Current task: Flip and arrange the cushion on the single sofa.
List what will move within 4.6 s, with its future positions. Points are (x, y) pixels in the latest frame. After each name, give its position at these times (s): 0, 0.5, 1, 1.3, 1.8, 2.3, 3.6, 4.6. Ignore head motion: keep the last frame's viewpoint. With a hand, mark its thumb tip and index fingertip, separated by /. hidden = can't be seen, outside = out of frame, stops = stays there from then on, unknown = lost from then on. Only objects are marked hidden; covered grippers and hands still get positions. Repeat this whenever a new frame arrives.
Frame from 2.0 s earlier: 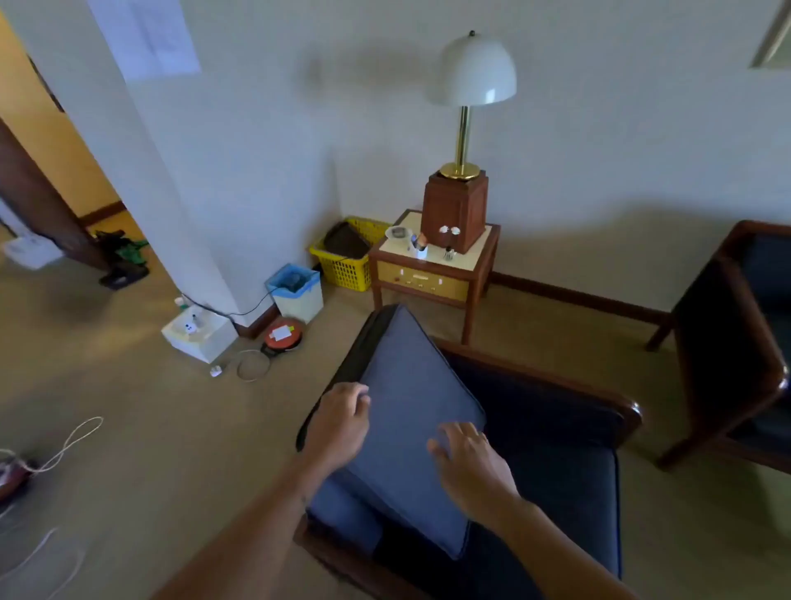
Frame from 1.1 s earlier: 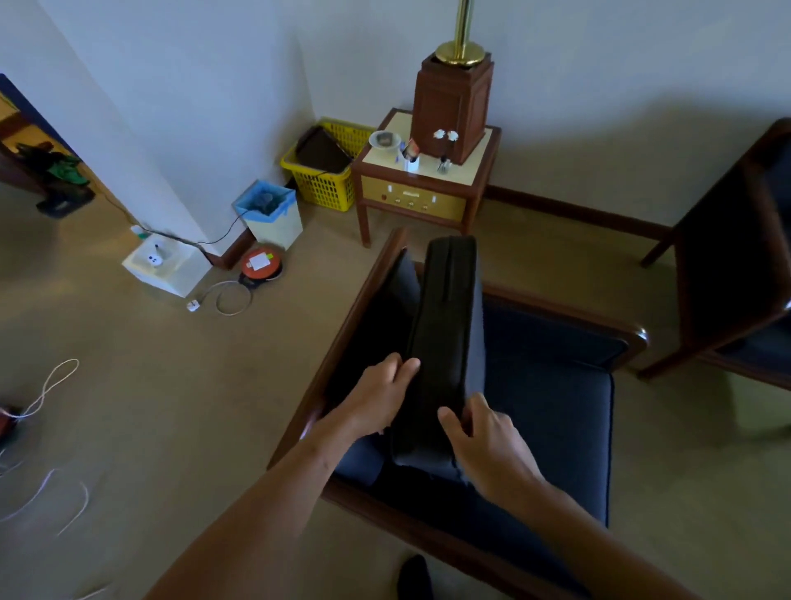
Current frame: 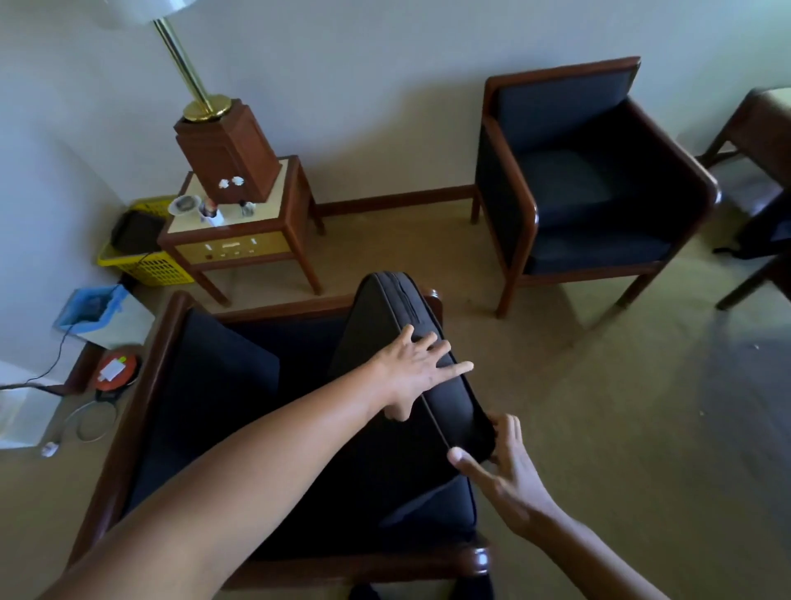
dark grey armchair cushion: (398, 408) (378, 398) (352, 392) (357, 402) (321, 421) (344, 416) (300, 399) (225, 417)
left hand: (395, 401)/(467, 356) (379, 383)/(417, 327) (292, 408)/(275, 349) (245, 418)/(227, 356) (239, 456)/(223, 391) (253, 464)/(243, 408) (295, 478)/(241, 483) (197, 495)/(126, 498)
right hand: (450, 451)/(475, 423) (406, 412)/(457, 370) (294, 382)/(288, 321) (263, 420)/(275, 347) (366, 442)/(368, 381) (411, 428)/(389, 365) (329, 316)/(270, 317) (231, 346)/(169, 350)

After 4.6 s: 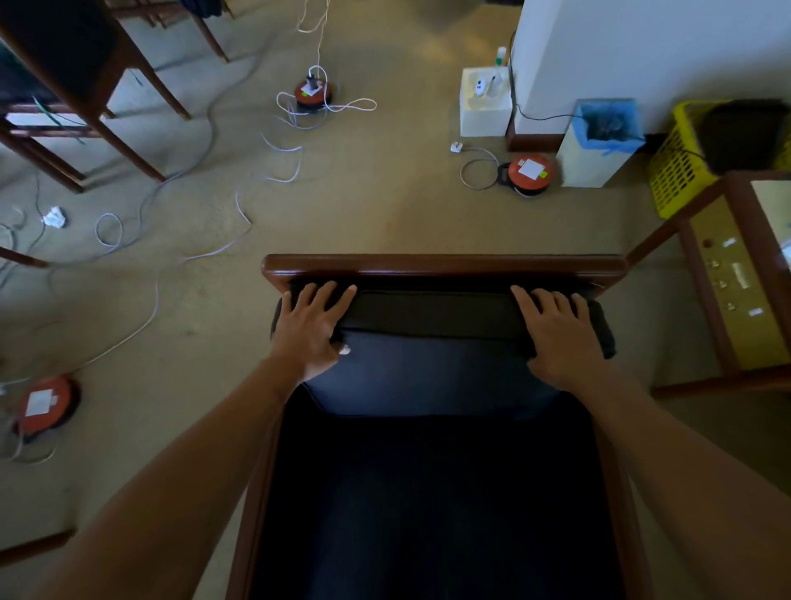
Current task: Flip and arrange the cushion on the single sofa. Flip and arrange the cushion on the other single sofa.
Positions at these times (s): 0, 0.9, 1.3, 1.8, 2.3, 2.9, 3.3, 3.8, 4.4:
left hand: (343, 357)/(346, 289) (557, 462)/(570, 407) outside unknown
right hand: (530, 366)/(521, 287) (737, 585)/(773, 536) outside unknown

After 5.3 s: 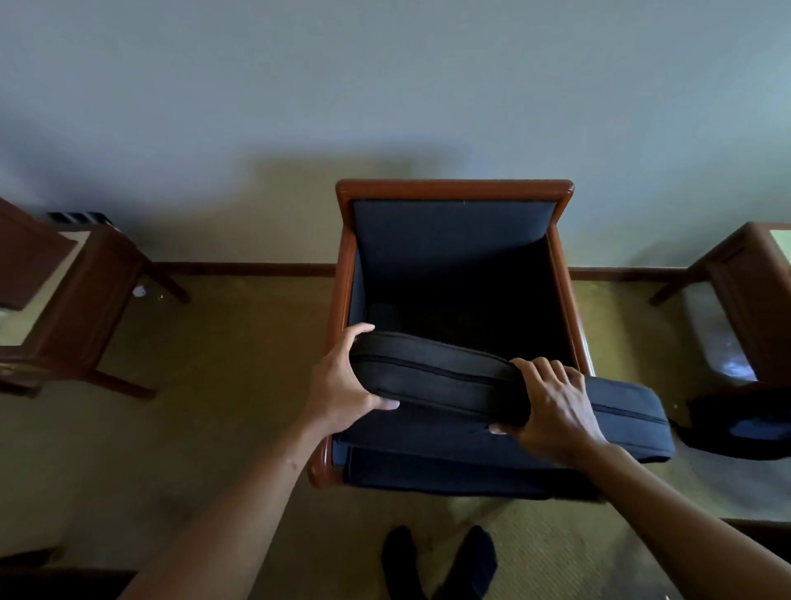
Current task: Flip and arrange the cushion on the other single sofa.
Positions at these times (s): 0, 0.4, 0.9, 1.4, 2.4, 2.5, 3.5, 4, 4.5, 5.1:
dark grey armchair cushion: (494, 408) (458, 349) (437, 360) (466, 386) (487, 319) (464, 338) (469, 363) (465, 242) (457, 225) (455, 237)
left hand: (399, 408)/(377, 330) (514, 342)/(491, 194) (480, 384)/(502, 288) (359, 409)/(355, 360) (568, 337)/(571, 238) (548, 357)/(553, 271) (397, 349)/(416, 309) (394, 261)/(403, 215) (407, 227)/(415, 190) (408, 238)/(415, 198)
right hand: (488, 432)/(513, 366) (544, 402)/(579, 315) (496, 394)/(521, 302) (424, 405)/(429, 325) (586, 375)/(616, 285) (565, 392)/(586, 304) (518, 385)/(514, 331) (509, 260)/(504, 206) (495, 230)/(490, 186) (495, 248)/(496, 202)

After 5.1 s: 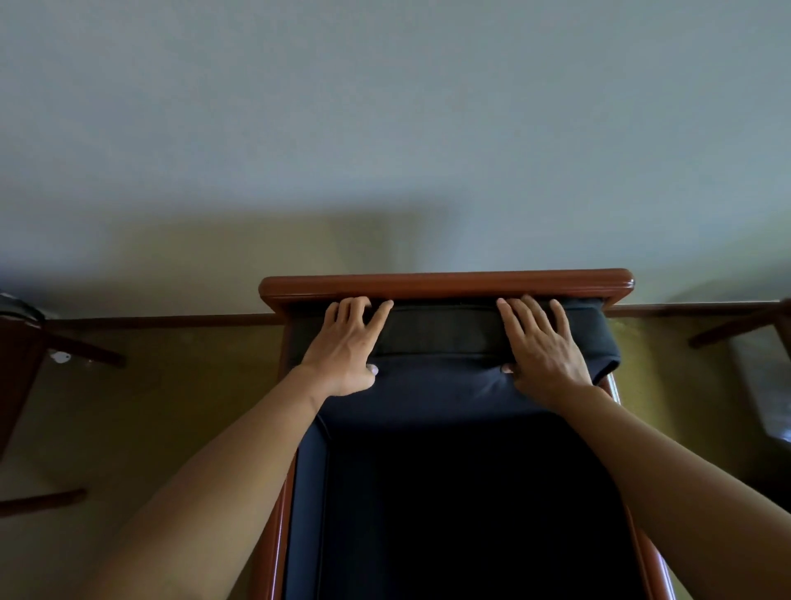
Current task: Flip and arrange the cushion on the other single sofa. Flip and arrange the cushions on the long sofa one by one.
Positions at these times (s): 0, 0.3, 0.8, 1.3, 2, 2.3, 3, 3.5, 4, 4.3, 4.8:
dark grey armchair cushion: (447, 361) (449, 390) (449, 390) (449, 390) hidden hidden hidden hidden hidden hidden hidden
left hand: (376, 369)/(383, 302) (414, 388)/(415, 330) outside unknown
right hand: (510, 378)/(510, 305) (535, 395)/(557, 347) outside unknown

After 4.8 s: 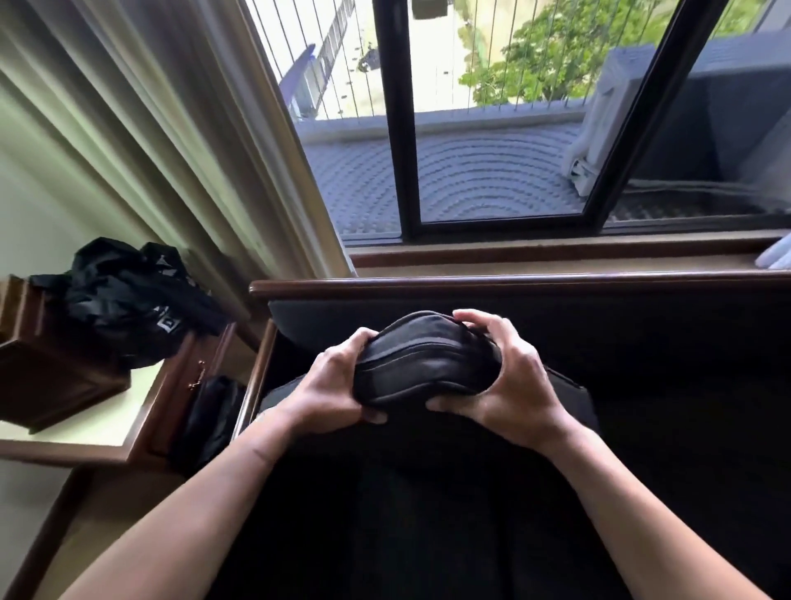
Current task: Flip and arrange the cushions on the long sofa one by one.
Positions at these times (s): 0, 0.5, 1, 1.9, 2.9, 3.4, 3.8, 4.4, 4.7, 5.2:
black piped sofa cushion: (426, 396) (381, 409) (382, 421) (418, 401) (419, 461) (414, 409) (399, 369) (406, 362) (336, 338) (336, 338)
left hand: (385, 423)/(382, 350) (266, 463)/(259, 379) (334, 460)/(327, 371) (382, 459)/(366, 383) (299, 488)/(299, 417) (277, 421)/(276, 367) (272, 367)/(273, 318) (279, 343)/(282, 294) (303, 362)/(305, 320) (511, 420)/(508, 387)
right hand: (433, 412)/(455, 318) (356, 465)/(374, 360) (445, 468)/(457, 370) (453, 428)/(477, 325) (480, 497)/(479, 420) (449, 422)/(449, 368) (418, 374)/(418, 321) (427, 341)/(414, 299) (419, 351)/(417, 303) (612, 449)/(623, 417)

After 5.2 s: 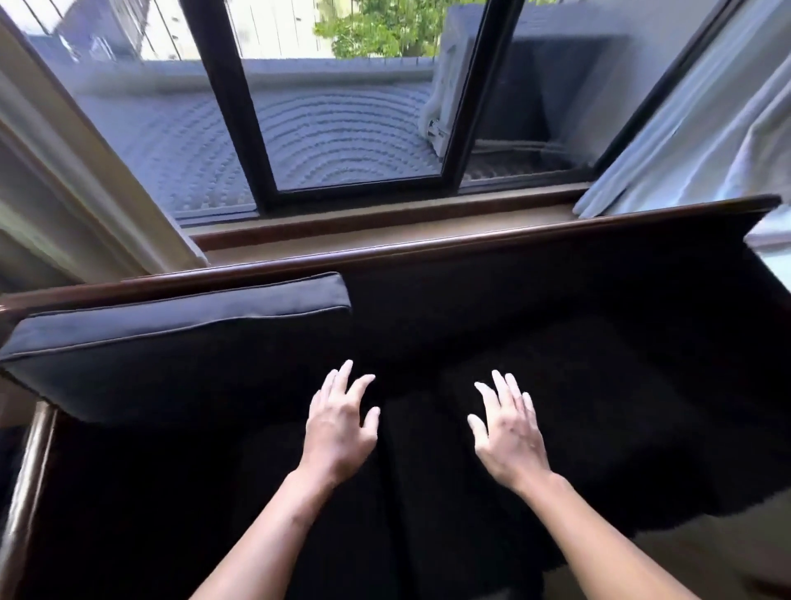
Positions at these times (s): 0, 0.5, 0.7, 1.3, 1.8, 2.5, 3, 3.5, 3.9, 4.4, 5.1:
black piped sofa cushion: (569, 396) (569, 396) (569, 396) (575, 411) (569, 441) (580, 449) (574, 471) (676, 507) (658, 520) (665, 515) (602, 466)
left hand: (377, 411)/(371, 375) (506, 411)/(476, 404) (501, 392)/(456, 403) (499, 383)/(454, 402) (456, 387)/(411, 402) (438, 457)/(397, 439) (443, 544)/(423, 471) (596, 550)/(542, 457) (717, 519)/(687, 423) (588, 529)/(556, 406) (473, 515)/(444, 425)
right hand: (474, 415)/(482, 381) (609, 381)/(612, 360) (605, 359)/(623, 341) (585, 339)/(622, 333) (606, 370)/(633, 372) (546, 477)/(554, 393) (529, 503)/(504, 430) (617, 511)/(617, 416) (696, 526)/(680, 426) (683, 510)/(665, 396) (535, 496)/(518, 395)

